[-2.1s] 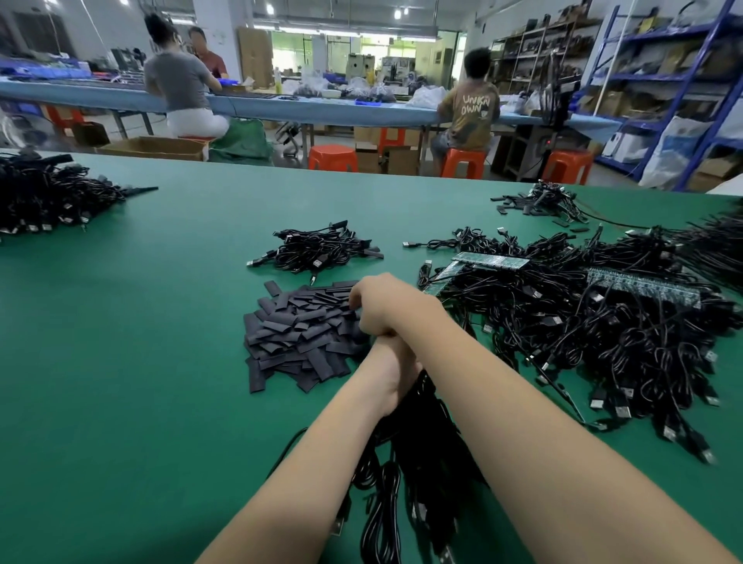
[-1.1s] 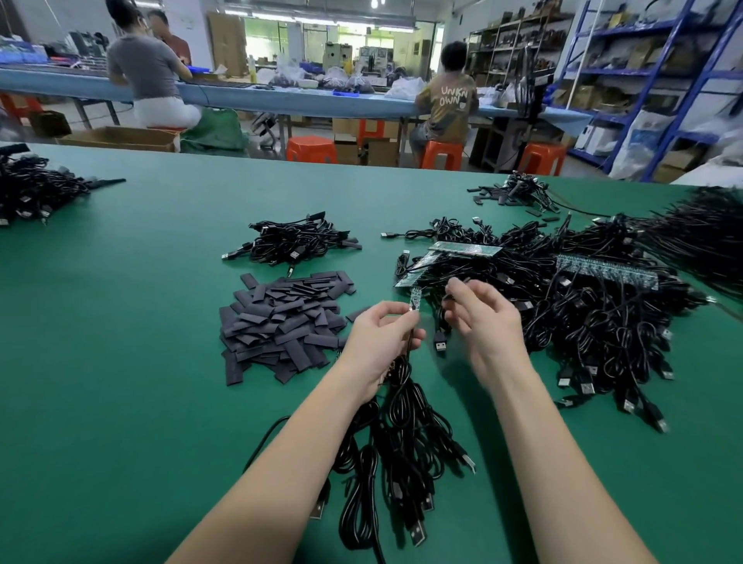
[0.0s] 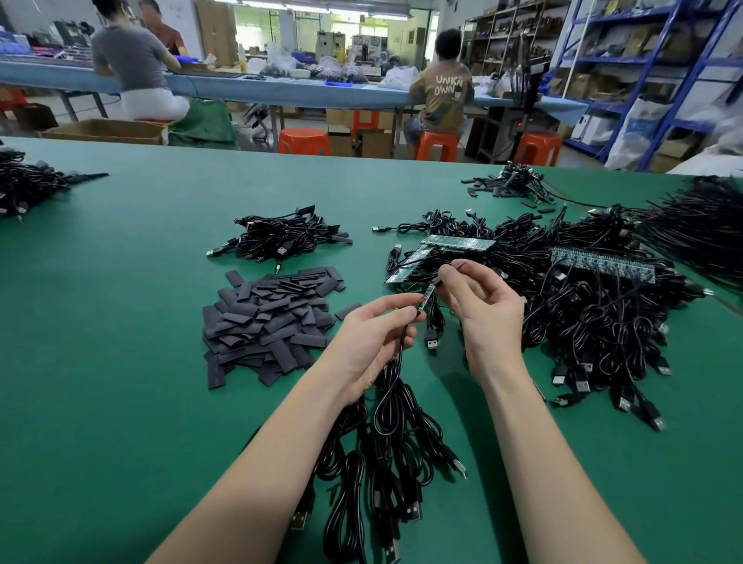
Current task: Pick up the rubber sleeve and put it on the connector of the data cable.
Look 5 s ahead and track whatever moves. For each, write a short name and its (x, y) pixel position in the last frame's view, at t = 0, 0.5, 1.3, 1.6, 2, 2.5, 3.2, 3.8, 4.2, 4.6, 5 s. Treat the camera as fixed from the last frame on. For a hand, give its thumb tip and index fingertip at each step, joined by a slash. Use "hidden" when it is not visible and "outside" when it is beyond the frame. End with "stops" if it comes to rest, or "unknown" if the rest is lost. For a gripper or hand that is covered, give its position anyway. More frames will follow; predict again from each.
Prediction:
coiled black USB cable: (390, 390) (388, 390) (387, 392) (389, 391) (391, 386) (391, 392) (389, 380) (391, 377) (429, 350) (420, 309) (325, 185)
flat dark rubber sleeve: (442, 277) (453, 287) (445, 292) (450, 291) (451, 289) (442, 294) (428, 294) (427, 296) (487, 279) (468, 265) (373, 189)
left hand: (413, 314)/(423, 302) (416, 325)/(432, 314) (417, 321)/(418, 312) (426, 322)/(423, 315) (424, 318)/(422, 313) (426, 321)/(423, 317) (415, 311)/(412, 308) (418, 311)/(413, 306) (448, 329)/(445, 318) (424, 311)/(407, 291) (315, 194)/(339, 195)
right hand: (444, 272)/(450, 266) (453, 285)/(448, 280) (436, 301)/(436, 289) (439, 302)/(438, 292) (440, 293)/(437, 291) (432, 303)/(426, 304) (423, 293)/(426, 272) (423, 294)/(425, 276) (493, 272)/(499, 265) (472, 262)/(439, 265) (430, 272)/(401, 288)

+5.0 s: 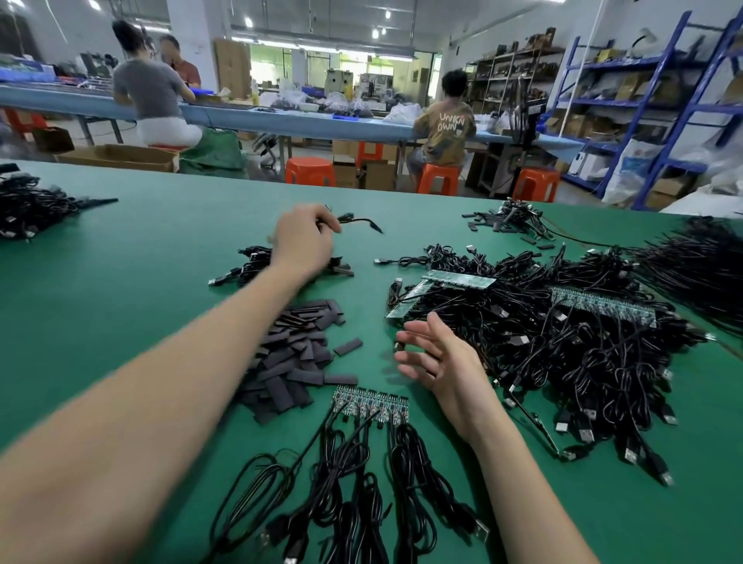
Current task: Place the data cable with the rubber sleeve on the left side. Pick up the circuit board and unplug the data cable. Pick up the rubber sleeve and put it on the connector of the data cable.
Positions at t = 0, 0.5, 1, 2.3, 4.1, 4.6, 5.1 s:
green circuit board strip with cables: (371, 405) (371, 405) (379, 424) (383, 402) (391, 427) stops
coiled black USB cable: (329, 223) (287, 259) (287, 259) hidden hidden hidden hidden
coiled black USB cable: (439, 488) (439, 488) (439, 488) (417, 482) (439, 396) (429, 398) (418, 400)
left hand: (319, 230)/(342, 232) (406, 314)/(402, 327) (399, 350)/(380, 384) (387, 314)/(370, 376) (428, 356)/(440, 364) unknown
right hand: (431, 313)/(402, 326) (421, 327)/(408, 336) (398, 400)/(396, 400) (386, 379)/(388, 379) (414, 307)/(414, 306) (324, 374)/(325, 361) (429, 305)/(432, 295)

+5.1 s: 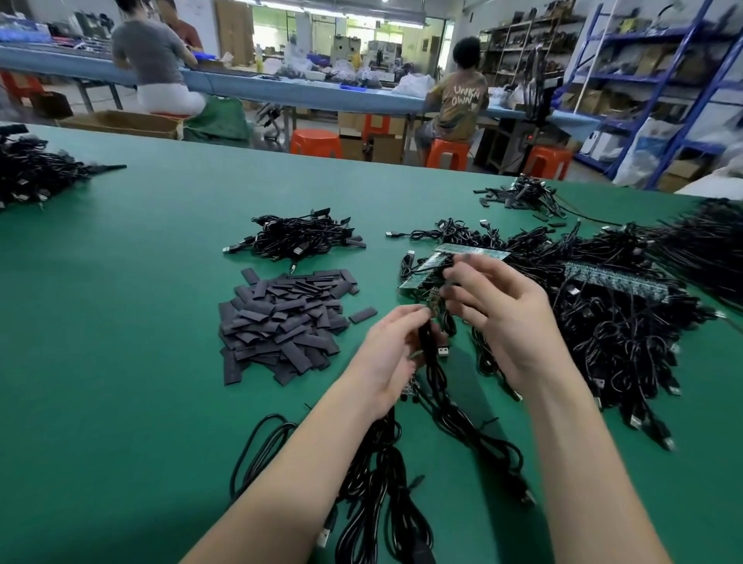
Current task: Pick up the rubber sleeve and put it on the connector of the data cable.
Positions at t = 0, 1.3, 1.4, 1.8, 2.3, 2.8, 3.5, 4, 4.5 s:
coiled black USB cable: (433, 366) (421, 374) (421, 374) (423, 377) (422, 377) (420, 370) (422, 365) (422, 359) (439, 336)
flat dark rubber sleeve: (448, 267) (466, 290) (465, 291) (470, 301) (465, 302) (459, 300) (456, 298) (456, 299) (479, 289)
left hand: (426, 314)/(431, 314) (432, 316)/(431, 317) (432, 318)/(430, 319) (439, 321)/(434, 327) (434, 320)/(433, 327) (428, 309)/(428, 316) (436, 324)/(429, 321) (441, 326)/(431, 319) (440, 313)/(435, 302)
right hand: (451, 272)/(453, 263) (467, 292)/(460, 286) (466, 293)/(459, 285) (469, 300)/(458, 297) (463, 307)/(455, 300) (454, 305)/(447, 301) (453, 303)/(444, 300) (454, 306)/(442, 301) (478, 289)/(467, 281)

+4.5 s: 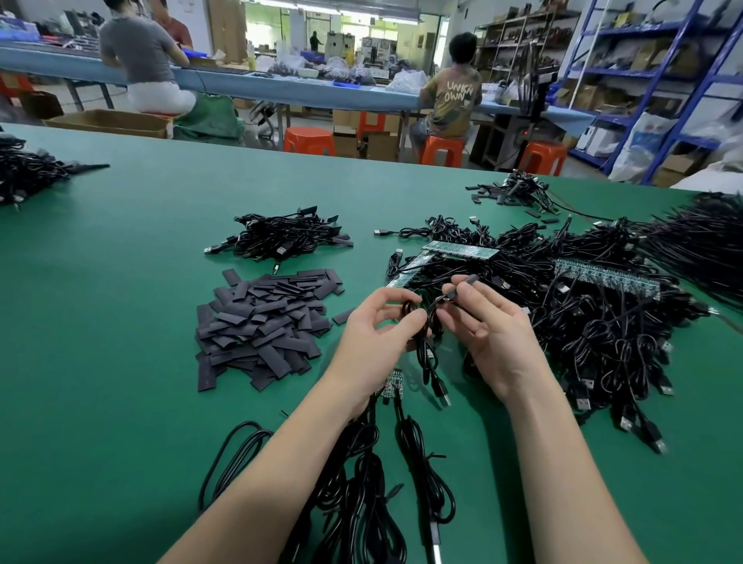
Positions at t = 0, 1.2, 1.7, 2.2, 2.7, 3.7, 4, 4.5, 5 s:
coiled black USB cable: (421, 337) (386, 303) (395, 302) (386, 300) (392, 301) (413, 310) (411, 326) (416, 330) (341, 239)
flat dark rubber sleeve: (462, 287) (431, 274) (432, 274) (428, 278) (427, 281) (443, 274) (456, 283) (458, 288) (394, 251)
left hand: (423, 313)/(418, 302) (424, 289)/(422, 284) (419, 290)/(417, 288) (418, 291)/(416, 287) (421, 294)/(419, 290) (422, 333)/(415, 310) (413, 321)/(400, 313) (411, 332)/(402, 328) (337, 250)/(344, 244)
right hand: (461, 288)/(450, 279) (438, 276)/(426, 273) (430, 274)/(432, 253) (427, 279)/(428, 259) (435, 275)/(435, 254) (443, 269)/(460, 243) (456, 275)/(471, 259) (450, 284)/(461, 269) (415, 295)/(421, 291)

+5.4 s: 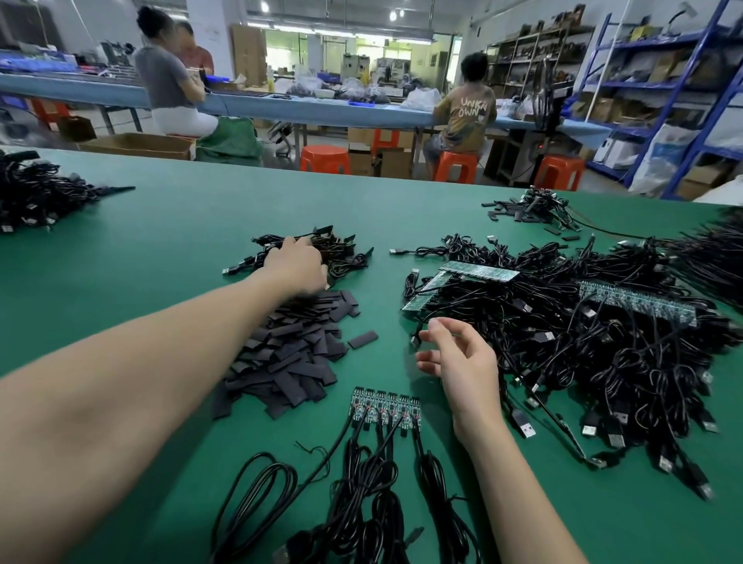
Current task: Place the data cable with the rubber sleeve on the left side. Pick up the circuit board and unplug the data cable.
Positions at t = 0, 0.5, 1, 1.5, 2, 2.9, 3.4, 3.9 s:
green circuit board strip with cables: (387, 408) (387, 408) (387, 408) (387, 408) (387, 408) (387, 400) (408, 335) (411, 332)
coiled black USB cable: (329, 258) (328, 255) (322, 257) (317, 262) (307, 273) stops
flat dark rubber sleeve: (363, 257) (363, 254) (364, 254) (371, 272) (371, 274) stops
coiled black USB cable: (442, 506) (442, 506) (442, 506) (442, 506) (442, 506) (456, 512) (457, 448) (461, 443)
left hand: (325, 265)/(312, 266) (345, 273)/(326, 269) (323, 278)/(300, 248) (302, 270)/(291, 242) (390, 265)/(382, 264) (411, 391)/(415, 376) (432, 341)/(432, 328) (443, 335)/(453, 331)
right hand: (434, 322)/(429, 323) (431, 325)/(425, 325) (427, 327)/(420, 329) (426, 327)/(418, 328) (426, 328)/(420, 329) (415, 401)/(417, 393) (440, 341)/(436, 332) (451, 329)/(459, 332)

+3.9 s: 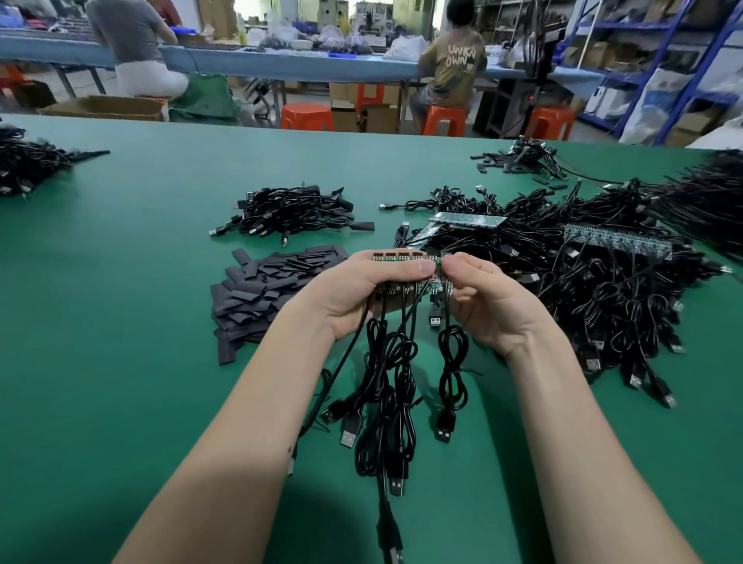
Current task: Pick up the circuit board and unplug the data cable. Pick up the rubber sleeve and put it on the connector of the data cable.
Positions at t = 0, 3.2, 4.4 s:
green circuit board strip with cables: (404, 270) (440, 342) (440, 342)
coiled black USB cable: (453, 366) (427, 334) (412, 345)
left hand: (434, 273)/(443, 270) (405, 285)/(412, 288) (416, 280)/(429, 300)
right hand: (441, 267)/(449, 268) (385, 242)/(385, 220) (449, 258)/(447, 243)

